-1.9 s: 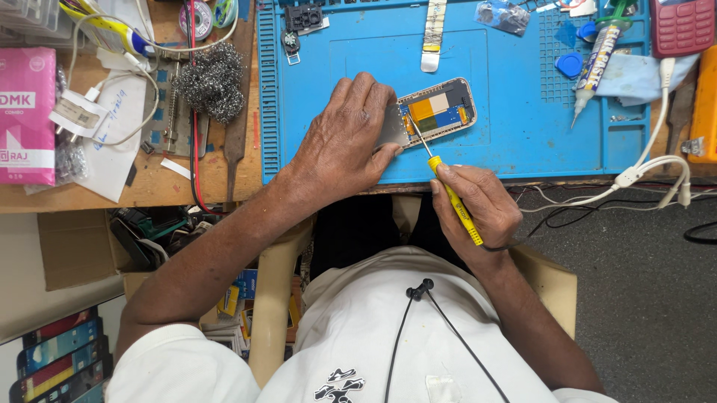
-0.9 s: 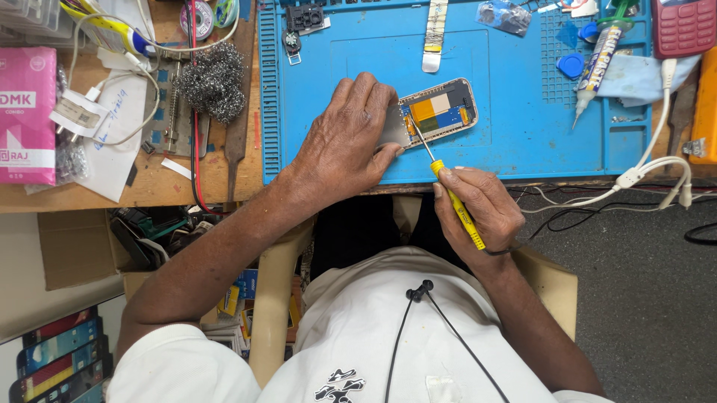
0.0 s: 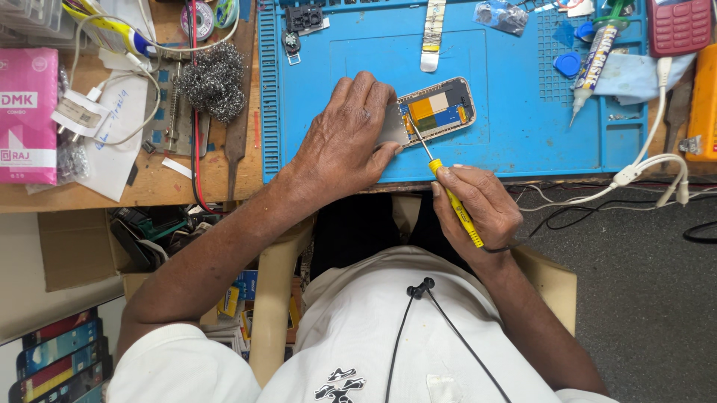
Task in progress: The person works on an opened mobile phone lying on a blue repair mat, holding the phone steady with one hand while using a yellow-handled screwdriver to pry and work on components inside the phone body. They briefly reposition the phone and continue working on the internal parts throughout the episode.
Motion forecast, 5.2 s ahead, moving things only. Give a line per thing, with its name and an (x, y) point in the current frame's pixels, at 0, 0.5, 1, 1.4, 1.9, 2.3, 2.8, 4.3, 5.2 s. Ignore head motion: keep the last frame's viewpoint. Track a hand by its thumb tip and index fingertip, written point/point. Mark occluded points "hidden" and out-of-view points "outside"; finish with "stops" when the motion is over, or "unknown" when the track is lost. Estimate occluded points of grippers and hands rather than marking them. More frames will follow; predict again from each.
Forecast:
yellow-handled screwdriver-like tool: (448, 187) (446, 184) (464, 191) (458, 190) (447, 184) (446, 180) (451, 177) (461, 185) (452, 187)
left hand: (396, 149)/(388, 101) (395, 149)/(388, 101) (396, 151)/(402, 100) (403, 115)/(396, 108) (399, 114)/(396, 112) (400, 114)/(397, 112) (401, 114)/(398, 110) (403, 117)/(401, 108) (402, 118)/(399, 114)
right hand: (436, 183)/(442, 172) (436, 180)/(441, 169) (453, 186)/(462, 174) (447, 186)/(455, 174) (435, 181)/(441, 165) (435, 177)/(440, 160) (438, 174)/(444, 157) (449, 181)/(455, 165) (439, 182)/(445, 166)

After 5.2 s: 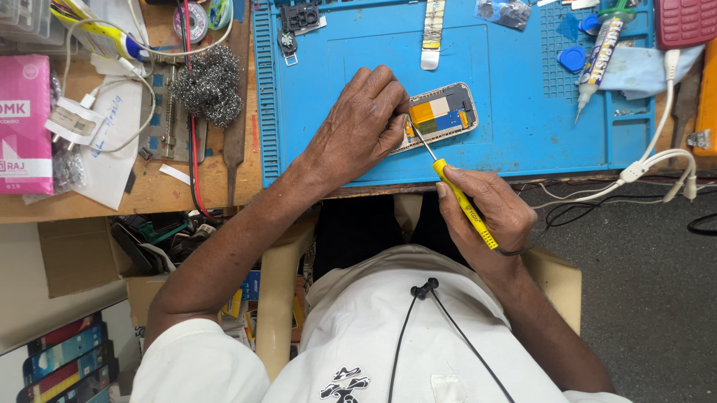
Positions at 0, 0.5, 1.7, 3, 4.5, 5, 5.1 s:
yellow-handled screwdriver-like tool: (456, 188) (456, 190) (450, 190) (451, 189) (475, 172) (470, 178) (469, 178)
left hand: (403, 119)/(400, 114) (405, 120)/(401, 114) (403, 117)/(400, 113) (403, 117)/(400, 111) (402, 126)/(399, 119) (400, 130)/(394, 127) (400, 131)/(394, 127)
right hand: (442, 183)/(448, 167) (444, 185)/(449, 169) (439, 187)/(445, 171) (439, 187)/(445, 170) (460, 169)/(462, 149) (453, 176)/(458, 158) (454, 176)/(457, 157)

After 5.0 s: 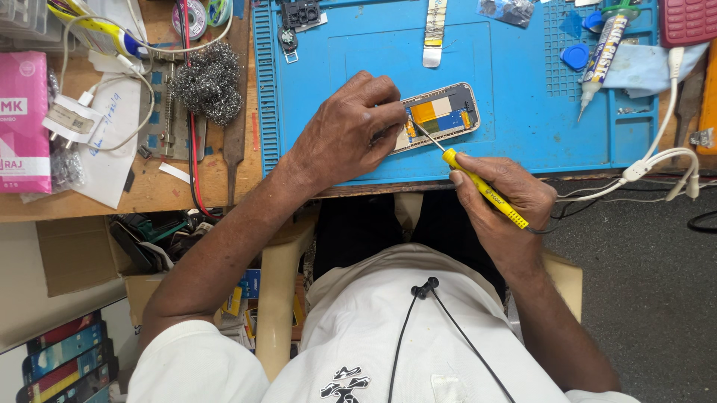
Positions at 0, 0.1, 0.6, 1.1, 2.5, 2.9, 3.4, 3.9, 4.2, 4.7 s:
yellow-handled screwdriver-like tool: (473, 177) (472, 177) (470, 177) (469, 178) (476, 189) (462, 188) (459, 186) (439, 193) (429, 185) (428, 184)
opened mobile phone: (431, 115) (433, 115) (432, 115) (433, 116) (433, 114) (434, 114) (432, 114) (405, 124) (386, 111) (383, 111)
left hand: (403, 127)/(396, 125) (402, 129)/(397, 125) (404, 124)/(402, 113) (400, 125)/(403, 115) (401, 126)/(403, 114) (408, 122)/(404, 109) (407, 120)/(402, 110) (381, 123)/(379, 112) (375, 105)/(371, 97) (365, 109)/(364, 102)
right hand: (456, 175)/(461, 156) (457, 174)/(461, 155) (456, 175)/(459, 156) (454, 174)/(458, 155) (465, 183)/(470, 169) (450, 184)/(457, 170) (445, 183)/(451, 167) (425, 197)/(438, 181) (417, 193)/(426, 175) (416, 193)/(426, 174)

